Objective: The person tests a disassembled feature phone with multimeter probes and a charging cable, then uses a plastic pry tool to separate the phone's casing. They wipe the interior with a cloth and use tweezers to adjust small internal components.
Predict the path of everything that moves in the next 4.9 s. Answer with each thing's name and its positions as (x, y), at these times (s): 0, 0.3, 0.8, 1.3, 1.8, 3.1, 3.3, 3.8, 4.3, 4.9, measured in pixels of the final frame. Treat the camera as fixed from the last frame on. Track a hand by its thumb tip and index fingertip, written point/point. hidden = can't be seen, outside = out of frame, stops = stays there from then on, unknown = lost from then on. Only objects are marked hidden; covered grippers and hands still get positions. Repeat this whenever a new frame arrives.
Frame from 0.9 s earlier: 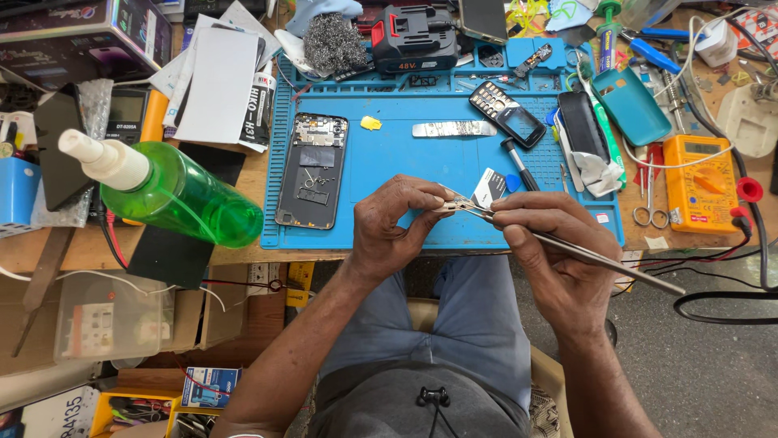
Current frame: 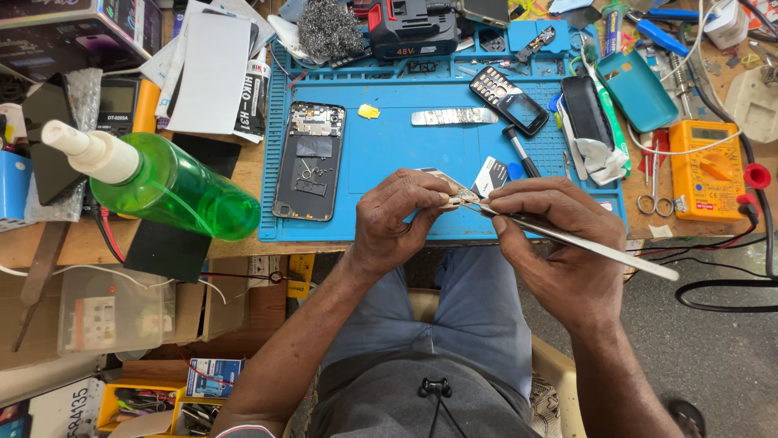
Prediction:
long metal tweezers: (576, 241) (574, 234) (577, 241) (576, 243) (570, 256) (568, 230) (552, 216) (604, 192) (586, 145) (571, 156)
small silver feature phone body: (445, 195) (445, 193) (446, 192) (446, 193) (448, 193) (448, 198) (453, 197) (443, 188) (430, 162) (424, 188)
left hand: (452, 207)/(445, 201) (451, 204)/(444, 200) (452, 200)/(438, 195) (453, 202)/(441, 197) (454, 204)/(445, 198) (452, 205)/(445, 200) (452, 203)/(442, 198) (440, 195)/(431, 186) (441, 139)/(439, 134) (435, 160)/(440, 155)
right hand: (498, 219)/(498, 204) (497, 217)/(497, 205) (510, 215)/(515, 209) (505, 216)/(510, 210) (497, 221)/(500, 213) (505, 213)/(506, 209) (514, 210)/(514, 203) (566, 187)/(591, 158) (598, 165)/(614, 142) (589, 255)/(591, 243)

